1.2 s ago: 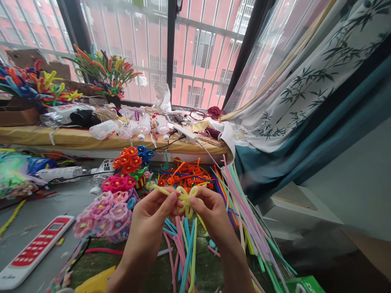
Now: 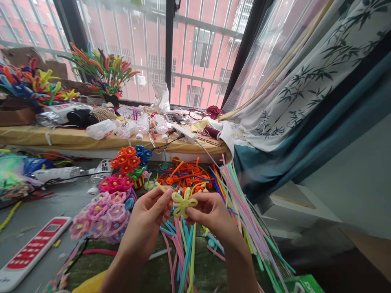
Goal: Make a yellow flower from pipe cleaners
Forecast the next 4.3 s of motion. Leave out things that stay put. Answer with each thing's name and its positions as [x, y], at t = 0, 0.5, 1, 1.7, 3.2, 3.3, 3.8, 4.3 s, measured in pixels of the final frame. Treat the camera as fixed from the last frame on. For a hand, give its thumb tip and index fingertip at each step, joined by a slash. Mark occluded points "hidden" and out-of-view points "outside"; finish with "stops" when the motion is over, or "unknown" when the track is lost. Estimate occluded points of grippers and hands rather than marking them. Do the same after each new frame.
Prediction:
yellow pipe cleaner flower: [184, 203] [189, 194] [184, 198] [181, 209] [177, 192] [176, 192] [175, 195] [177, 195]
left hand: [175, 192]/[174, 195] [174, 194]/[175, 193] [185, 212]/[175, 221] [181, 214]/[169, 226] [177, 192]/[174, 202] [177, 194]/[175, 201] [179, 202]/[178, 199] [178, 202]/[174, 202]
right hand: [182, 210]/[184, 213] [187, 198]/[192, 204] [181, 208]/[182, 206] [179, 209]/[181, 214] [176, 196]/[178, 198] [177, 196]/[178, 198] [181, 197]/[177, 201] [178, 198]/[178, 205]

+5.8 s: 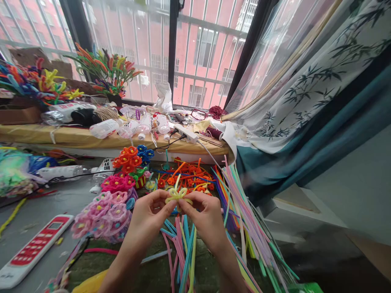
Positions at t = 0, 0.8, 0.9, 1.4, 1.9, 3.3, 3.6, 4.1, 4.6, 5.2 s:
yellow pipe cleaner flower: [178, 196] [182, 204] [181, 200] [179, 202] [182, 202] [180, 210] [182, 208] [183, 206] [186, 199] [192, 201]
left hand: [179, 202]/[175, 203] [170, 204]/[173, 207] [174, 203]/[174, 203] [179, 201]/[178, 204] [176, 201]/[176, 206] [184, 216]/[180, 221] [187, 214]/[184, 217] [187, 214]/[180, 221] [189, 207]/[186, 212] [185, 207]/[188, 211]
right hand: [178, 201]/[176, 205] [184, 209]/[187, 214] [185, 206]/[187, 213] [183, 210]/[183, 215] [184, 202]/[187, 209] [191, 207]/[189, 223] [191, 208]/[191, 218] [193, 209]/[194, 216] [195, 206]/[196, 212] [197, 201]/[200, 209]

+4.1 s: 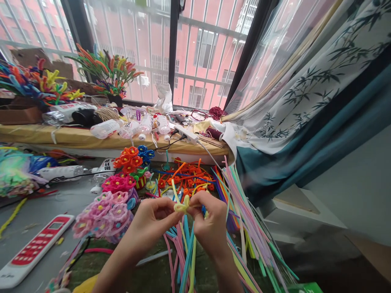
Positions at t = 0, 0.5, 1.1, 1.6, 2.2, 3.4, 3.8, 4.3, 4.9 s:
yellow pipe cleaner flower: [183, 206] [186, 199] [193, 201] [184, 213] [185, 202] [183, 199] [181, 205] [183, 203] [184, 193]
left hand: [187, 213]/[181, 221] [190, 207]/[186, 211] [186, 207]/[189, 211] [188, 207]/[183, 216] [183, 207]/[185, 212] [181, 204]/[177, 213] [179, 203]/[177, 214] [183, 209]/[179, 217] [188, 205]/[185, 205]
right hand: [193, 209]/[194, 216] [195, 206]/[196, 212] [197, 201]/[201, 208] [191, 209]/[181, 210] [192, 204]/[193, 212] [186, 203]/[186, 207] [183, 207]/[184, 210] [182, 202]/[184, 199] [182, 203]/[183, 199]

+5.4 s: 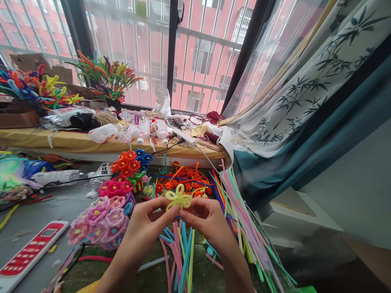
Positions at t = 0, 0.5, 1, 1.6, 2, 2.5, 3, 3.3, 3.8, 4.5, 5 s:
left hand: [184, 208]/[181, 214] [182, 210]/[179, 216] [181, 212]/[176, 219] [182, 211]/[177, 221] [181, 211]/[179, 224] [185, 213]/[179, 224] [183, 212]/[179, 218] [182, 213]/[180, 219] [183, 212]/[177, 220] [174, 200]/[171, 215] [176, 202]/[172, 210]
right hand: [174, 217]/[180, 213] [175, 215]/[178, 214] [177, 214]/[179, 214] [176, 216]/[181, 216] [184, 206]/[183, 211] [183, 209]/[183, 212] [177, 219]/[177, 214] [176, 218]/[178, 214] [177, 211]/[180, 215] [178, 210]/[183, 214] [175, 213]/[179, 216]

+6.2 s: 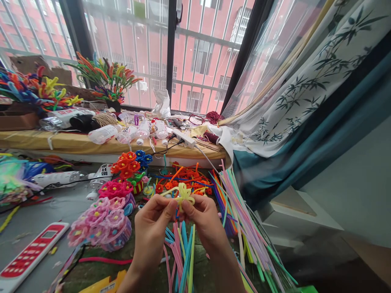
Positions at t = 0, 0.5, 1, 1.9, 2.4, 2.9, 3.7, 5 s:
yellow pipe cleaner flower: [183, 196] [183, 198] [180, 208] [178, 204] [175, 210] [173, 208] [182, 217] [187, 205]
left hand: [180, 203]/[174, 212] [180, 205]/[176, 213] [177, 206]/[174, 212] [175, 204]/[172, 218] [182, 215]/[176, 222] [177, 216]/[172, 221] [180, 221]/[175, 219] [178, 214]/[168, 206]
right hand: [181, 202]/[180, 210] [187, 199]/[184, 215] [176, 215]/[182, 224] [177, 207]/[180, 219] [181, 209]/[182, 219] [190, 208]/[184, 219] [181, 223]/[179, 231] [190, 215]/[184, 216]

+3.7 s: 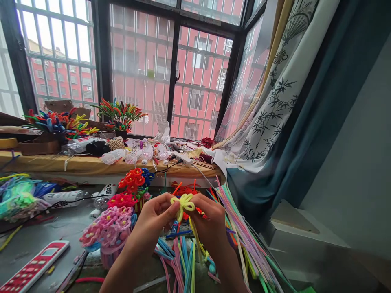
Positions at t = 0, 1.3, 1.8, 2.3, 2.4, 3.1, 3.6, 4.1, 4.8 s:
yellow pipe cleaner flower: [183, 203] [187, 195] [183, 194] [181, 194] [181, 194] [181, 197] [183, 195] [187, 198] [182, 199]
left hand: [183, 201]/[178, 210] [181, 201]/[174, 195] [181, 206]/[181, 202] [176, 201]/[180, 202] [176, 202]/[181, 202] [175, 205]/[181, 201] [178, 207]/[184, 202] [180, 210]/[188, 205] [176, 205]/[182, 210]
right hand: [183, 204]/[181, 217] [189, 201]/[185, 204] [185, 204]/[181, 207] [180, 204]/[175, 204] [180, 204]/[176, 206] [181, 205]/[179, 214] [184, 205]/[179, 210] [187, 201]/[181, 207] [180, 205]/[174, 212]

